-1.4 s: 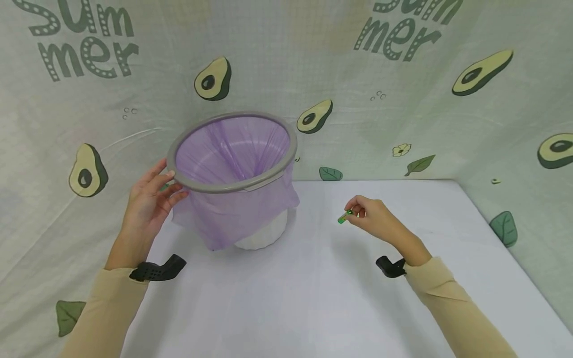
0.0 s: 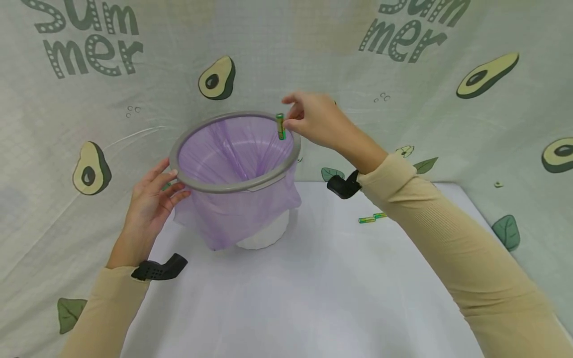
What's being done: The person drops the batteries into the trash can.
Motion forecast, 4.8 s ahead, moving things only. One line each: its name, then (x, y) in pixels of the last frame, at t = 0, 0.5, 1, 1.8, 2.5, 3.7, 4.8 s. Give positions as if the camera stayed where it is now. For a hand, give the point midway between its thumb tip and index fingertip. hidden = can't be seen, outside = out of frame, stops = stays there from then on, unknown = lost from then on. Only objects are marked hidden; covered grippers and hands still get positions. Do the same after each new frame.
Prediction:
green and gold battery: (367, 220) (367, 220) (367, 220) (367, 220) (367, 219) (368, 231) (363, 217)
right hand: (282, 115) (305, 126) (348, 160) (369, 197) (372, 218) (376, 238) (369, 216)

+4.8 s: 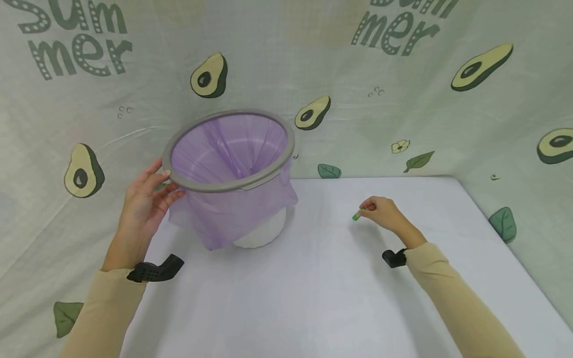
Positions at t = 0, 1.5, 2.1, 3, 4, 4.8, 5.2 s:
green and gold battery: (358, 214) (282, 141) hidden hidden hidden hidden hidden
right hand: (365, 212) (280, 132) (268, 132) (359, 160) (384, 204) (386, 219) (384, 224)

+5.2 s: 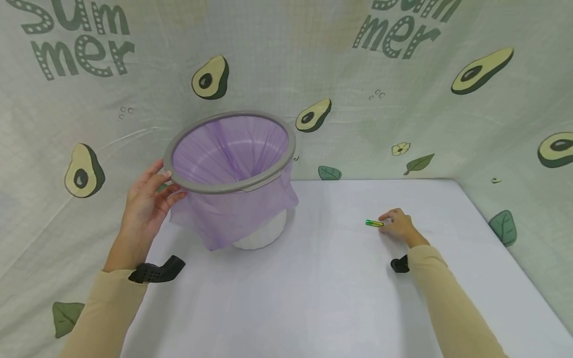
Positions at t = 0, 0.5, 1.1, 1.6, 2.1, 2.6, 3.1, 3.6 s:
green and gold battery: (374, 224) (375, 225) (377, 225) (370, 205) (352, 183) (317, 160) (284, 147) (277, 153)
right hand: (384, 227) (386, 231) (386, 225) (379, 204) (362, 177) (327, 153) (294, 139) (286, 148)

